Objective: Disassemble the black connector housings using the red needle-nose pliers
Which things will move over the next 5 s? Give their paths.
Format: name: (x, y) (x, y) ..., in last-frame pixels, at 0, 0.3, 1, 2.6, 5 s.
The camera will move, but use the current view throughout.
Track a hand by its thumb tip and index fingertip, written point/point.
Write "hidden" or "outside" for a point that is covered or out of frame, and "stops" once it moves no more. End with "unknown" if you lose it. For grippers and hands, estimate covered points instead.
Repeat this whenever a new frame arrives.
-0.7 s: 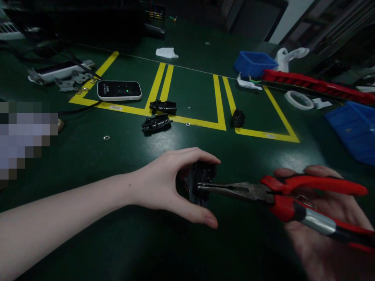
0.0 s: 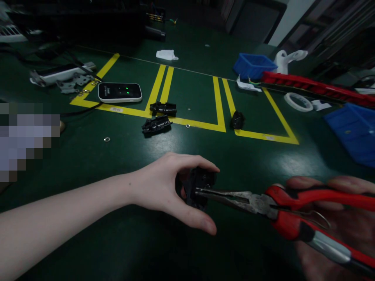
red needle-nose pliers: (278, 209) (280, 215) (275, 188) hidden (204, 235)
black connector housing: (199, 188) (197, 192) (200, 184) (194, 176) (176, 177)
left hand: (205, 234)/(222, 176) (199, 243)/(222, 182) (210, 222)/(224, 165) (191, 211)/(226, 162) (183, 199)/(196, 157)
right hand: (359, 248)/(324, 181) outside/(339, 192) (362, 190)/(305, 171) unknown

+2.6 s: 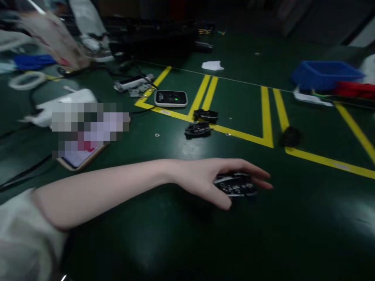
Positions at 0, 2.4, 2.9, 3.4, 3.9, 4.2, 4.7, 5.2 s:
red needle-nose pliers: hidden (241, 246) (246, 230) (250, 219) (257, 179) (266, 182) (277, 180) (277, 180)
black connector housing: (236, 185) (216, 181) (210, 168) (211, 155) (217, 159) (215, 160) (225, 161) (225, 173)
left hand: (232, 216)/(276, 180) (223, 204)/(239, 167) (222, 182)/(227, 155) (221, 176)/(220, 138) (221, 182)/(218, 148) (220, 181)/(218, 143) (222, 190)/(233, 142) (226, 204)/(237, 157)

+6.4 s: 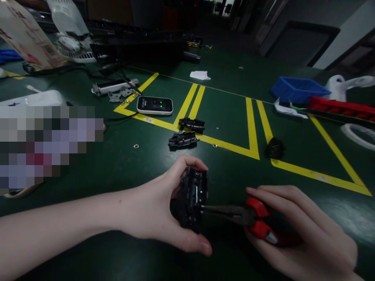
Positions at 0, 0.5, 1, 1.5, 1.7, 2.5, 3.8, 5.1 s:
red needle-nose pliers: (253, 218) (249, 220) (250, 222) (243, 222) (244, 221) (258, 230) hidden hidden
black connector housing: (192, 198) (191, 206) (190, 218) (188, 213) (187, 210) (185, 219) (191, 220) (187, 220)
left hand: (199, 255)/(207, 174) (213, 254)/(210, 182) (215, 265)/(208, 190) (219, 262)/(202, 194) (217, 256)/(197, 203) outside/(216, 197) (216, 270)/(209, 180) (200, 263)/(215, 186)
right hand: (252, 211)/(246, 192) (246, 216)/(240, 195) (250, 212)/(240, 200) (243, 218)/(237, 208) (241, 217)/(236, 208) (247, 217)/(246, 206) unknown

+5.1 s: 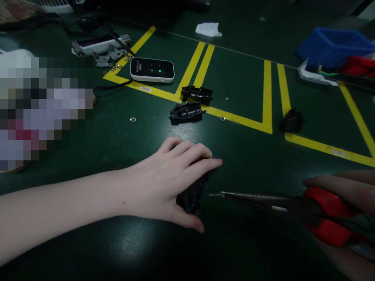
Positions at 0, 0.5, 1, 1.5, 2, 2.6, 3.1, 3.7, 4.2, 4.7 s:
red needle-nose pliers: hidden hidden (309, 215) (274, 201) (274, 200) (274, 202) (275, 202) (276, 203) (297, 191) hidden
black connector housing: (192, 194) (185, 184) (185, 184) (198, 188) (197, 196) (196, 197) (195, 198) (196, 201) (195, 199) (193, 203)
thin metal pin: hidden (226, 198) (217, 202) (218, 193) (219, 191) (217, 192) (217, 192) (232, 194) (245, 195) (245, 195)
left hand: (204, 230)/(223, 161) (219, 198)/(216, 206) (216, 195)/(227, 194) (209, 211)/(204, 181) (209, 221)/(207, 187) (210, 225)/(205, 187) (212, 225)/(205, 189) (209, 234)/(208, 193) (207, 226)/(204, 193) (203, 220)/(203, 193)

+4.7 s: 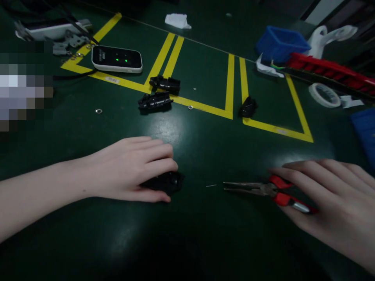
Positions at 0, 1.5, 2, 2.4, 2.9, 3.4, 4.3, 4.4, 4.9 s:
red needle-nose pliers: hidden (238, 174) (232, 174) (234, 175) (229, 178) (220, 178) (217, 175) (216, 175) (209, 175)
black connector housing: (163, 182) hidden hidden (152, 176) (165, 177) (158, 178) (156, 174) (157, 174) (160, 177)
thin metal pin: (212, 186) hidden (182, 172) (191, 170) (184, 176) (176, 175) hidden hidden hidden
left hand: (171, 194)/(173, 173) (189, 177)/(167, 192) (180, 170)/(177, 189) (173, 184)/(190, 161) (173, 199)/(172, 168) (172, 212)/(171, 174) (171, 210)/(173, 174) (170, 210)/(173, 174) (168, 211)/(175, 177)

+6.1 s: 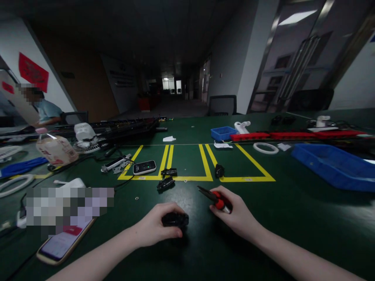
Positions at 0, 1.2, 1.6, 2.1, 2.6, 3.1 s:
red needle-nose pliers: (217, 201) (214, 210) (212, 206) (213, 212) (213, 216) (217, 214)
black connector housing: (175, 221) (173, 220) (177, 237) (175, 232) (175, 231) (175, 228)
left hand: (183, 235)/(186, 218) (183, 231)/(186, 214) (189, 248)/(190, 230) (190, 245)/(187, 225) (190, 245)/(187, 222) (189, 241)/(186, 220)
right hand: (208, 203)/(207, 195) (212, 215)/(205, 197) (212, 214)/(204, 188) (214, 222)/(207, 201) (214, 226)/(208, 206) (217, 223)/(213, 205)

